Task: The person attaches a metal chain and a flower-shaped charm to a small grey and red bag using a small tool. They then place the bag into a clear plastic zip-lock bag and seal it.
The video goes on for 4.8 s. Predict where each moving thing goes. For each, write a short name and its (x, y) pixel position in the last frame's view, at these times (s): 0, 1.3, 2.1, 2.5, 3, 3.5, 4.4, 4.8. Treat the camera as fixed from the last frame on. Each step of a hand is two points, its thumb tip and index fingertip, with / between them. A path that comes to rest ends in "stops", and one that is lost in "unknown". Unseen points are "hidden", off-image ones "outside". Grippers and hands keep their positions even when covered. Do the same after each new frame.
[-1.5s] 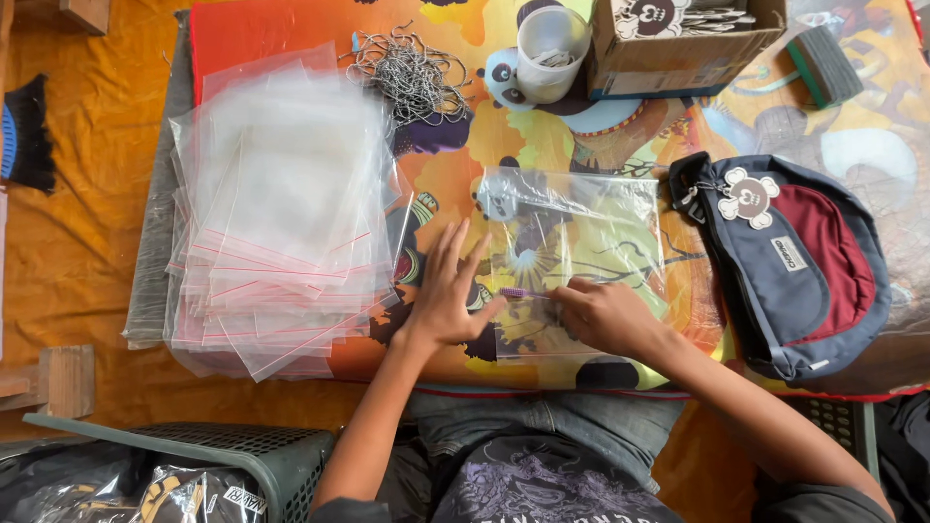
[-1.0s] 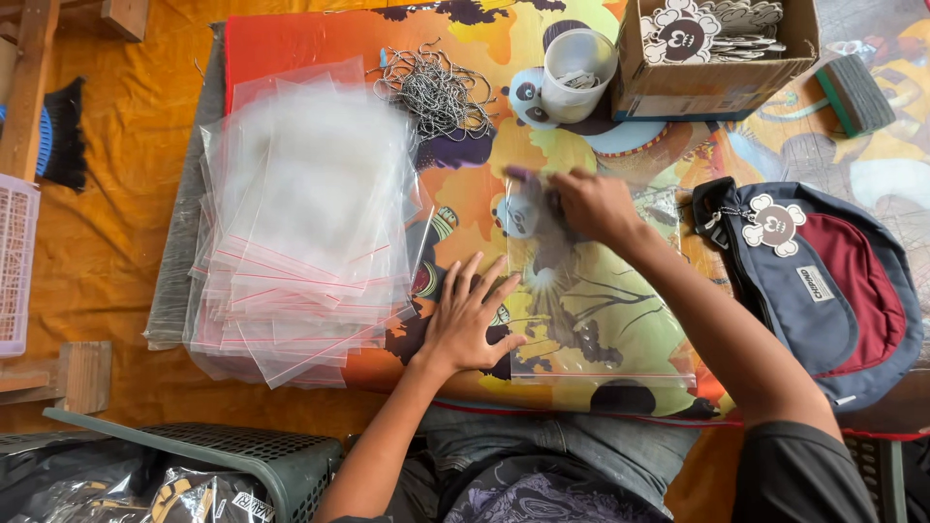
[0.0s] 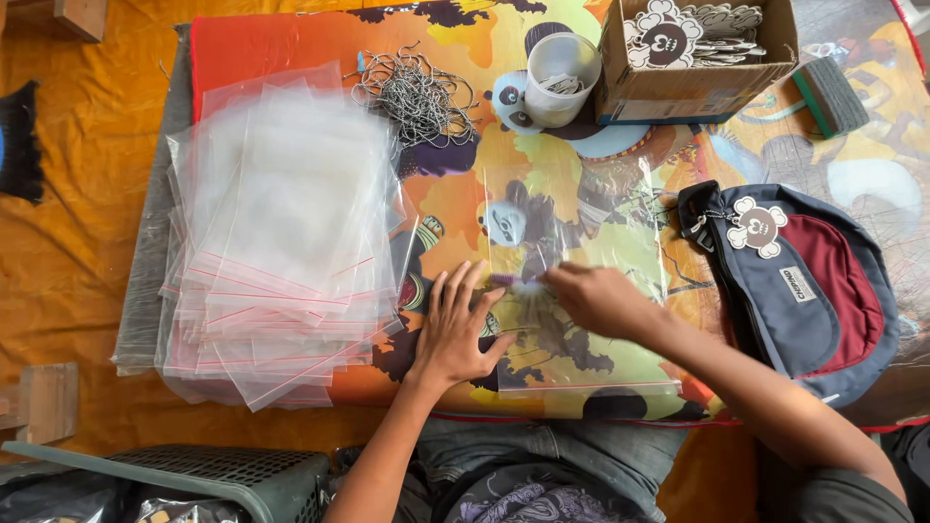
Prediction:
purple toothbrush: (523, 282) (563, 263) (606, 232) (562, 288) (627, 258) (657, 267) (662, 339) (631, 374)
clear plastic zip-lock bag: (578, 279) (593, 286) (594, 288) (591, 283) (592, 282) (589, 284) (597, 288) (596, 287)
right hand: (559, 289)/(547, 290) (594, 294)/(574, 272) (631, 259)/(621, 243) (593, 314)/(575, 290) (645, 298)/(640, 270) (666, 309)/(671, 282) (670, 370)/(666, 350) (649, 414)/(650, 421)

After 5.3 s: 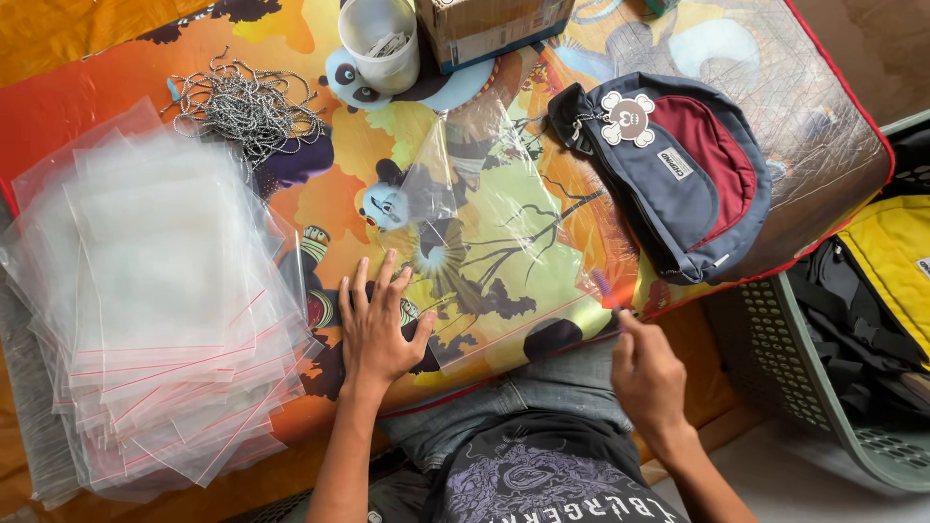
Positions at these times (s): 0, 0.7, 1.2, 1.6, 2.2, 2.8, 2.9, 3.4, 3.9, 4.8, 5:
purple toothbrush: (612, 301) (549, 314) (475, 364) (454, 323) (442, 318) (377, 139) (380, 131) (532, 201) (528, 181) (521, 146) (512, 155)
clear plastic zip-lock bag: (491, 240) (495, 236) (480, 230) (478, 231) (469, 229) (469, 236) (470, 238) (475, 222) (490, 257) (482, 226) (477, 237)
left hand: (431, 314)/(410, 274) (433, 314)/(412, 273) (419, 309)/(407, 272) (408, 308)/(407, 271) (424, 335)/(403, 268) (438, 341)/(416, 272) (439, 341)/(417, 273) (444, 316)/(439, 288) (384, 252)/(392, 257) (432, 266)/(421, 227) (422, 244)/(405, 194)
right hand: (626, 336)/(623, 314) (570, 349)/(562, 327) (517, 381)/(490, 363) (496, 340)/(465, 325) (480, 315)/(461, 316) (414, 152)/(391, 143) (410, 145)/(398, 134) (538, 220)/(559, 212) (610, 231)/(582, 228) (534, 195)/(541, 183) (535, 201)/(539, 189)

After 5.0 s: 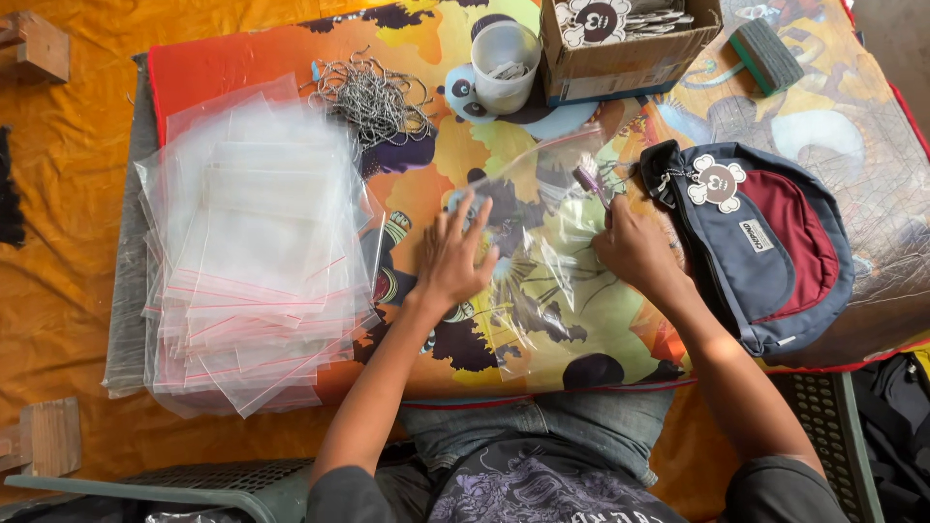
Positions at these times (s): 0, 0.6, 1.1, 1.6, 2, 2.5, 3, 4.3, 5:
purple toothbrush: (596, 190) (588, 218) (497, 286) (512, 319) (502, 312) (483, 196) (503, 226) (550, 182) (532, 231)
left hand: (495, 250)/(491, 201) (490, 257)/(495, 229) (462, 249)/(472, 224) (462, 252)/(474, 221) (464, 268)/(475, 224) (478, 300)/(474, 218) (483, 295)/(464, 213) (480, 273)/(464, 224) (479, 270)/(464, 222)
right hand: (607, 237)/(613, 227) (590, 243)/(614, 239) (525, 292)/(519, 289) (534, 339)/(519, 333) (527, 330)/(514, 330) (513, 203)/(507, 198) (532, 232)/(528, 223) (576, 203)/(570, 192) (556, 256)/(539, 234)

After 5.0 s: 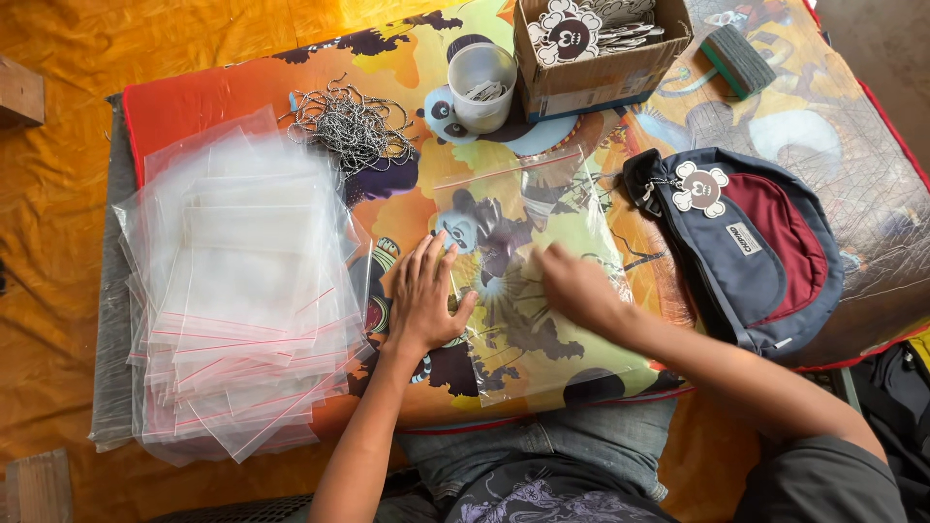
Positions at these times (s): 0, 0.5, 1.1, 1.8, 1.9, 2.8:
purple toothbrush: (523, 251) (575, 217) (553, 282) (567, 333) (630, 308) (622, 386)
right hand: (549, 275)/(531, 254) (594, 256)/(587, 234) (583, 315)/(573, 299) (590, 369)/(591, 364) (645, 345)/(644, 339) (637, 423)/(635, 408)

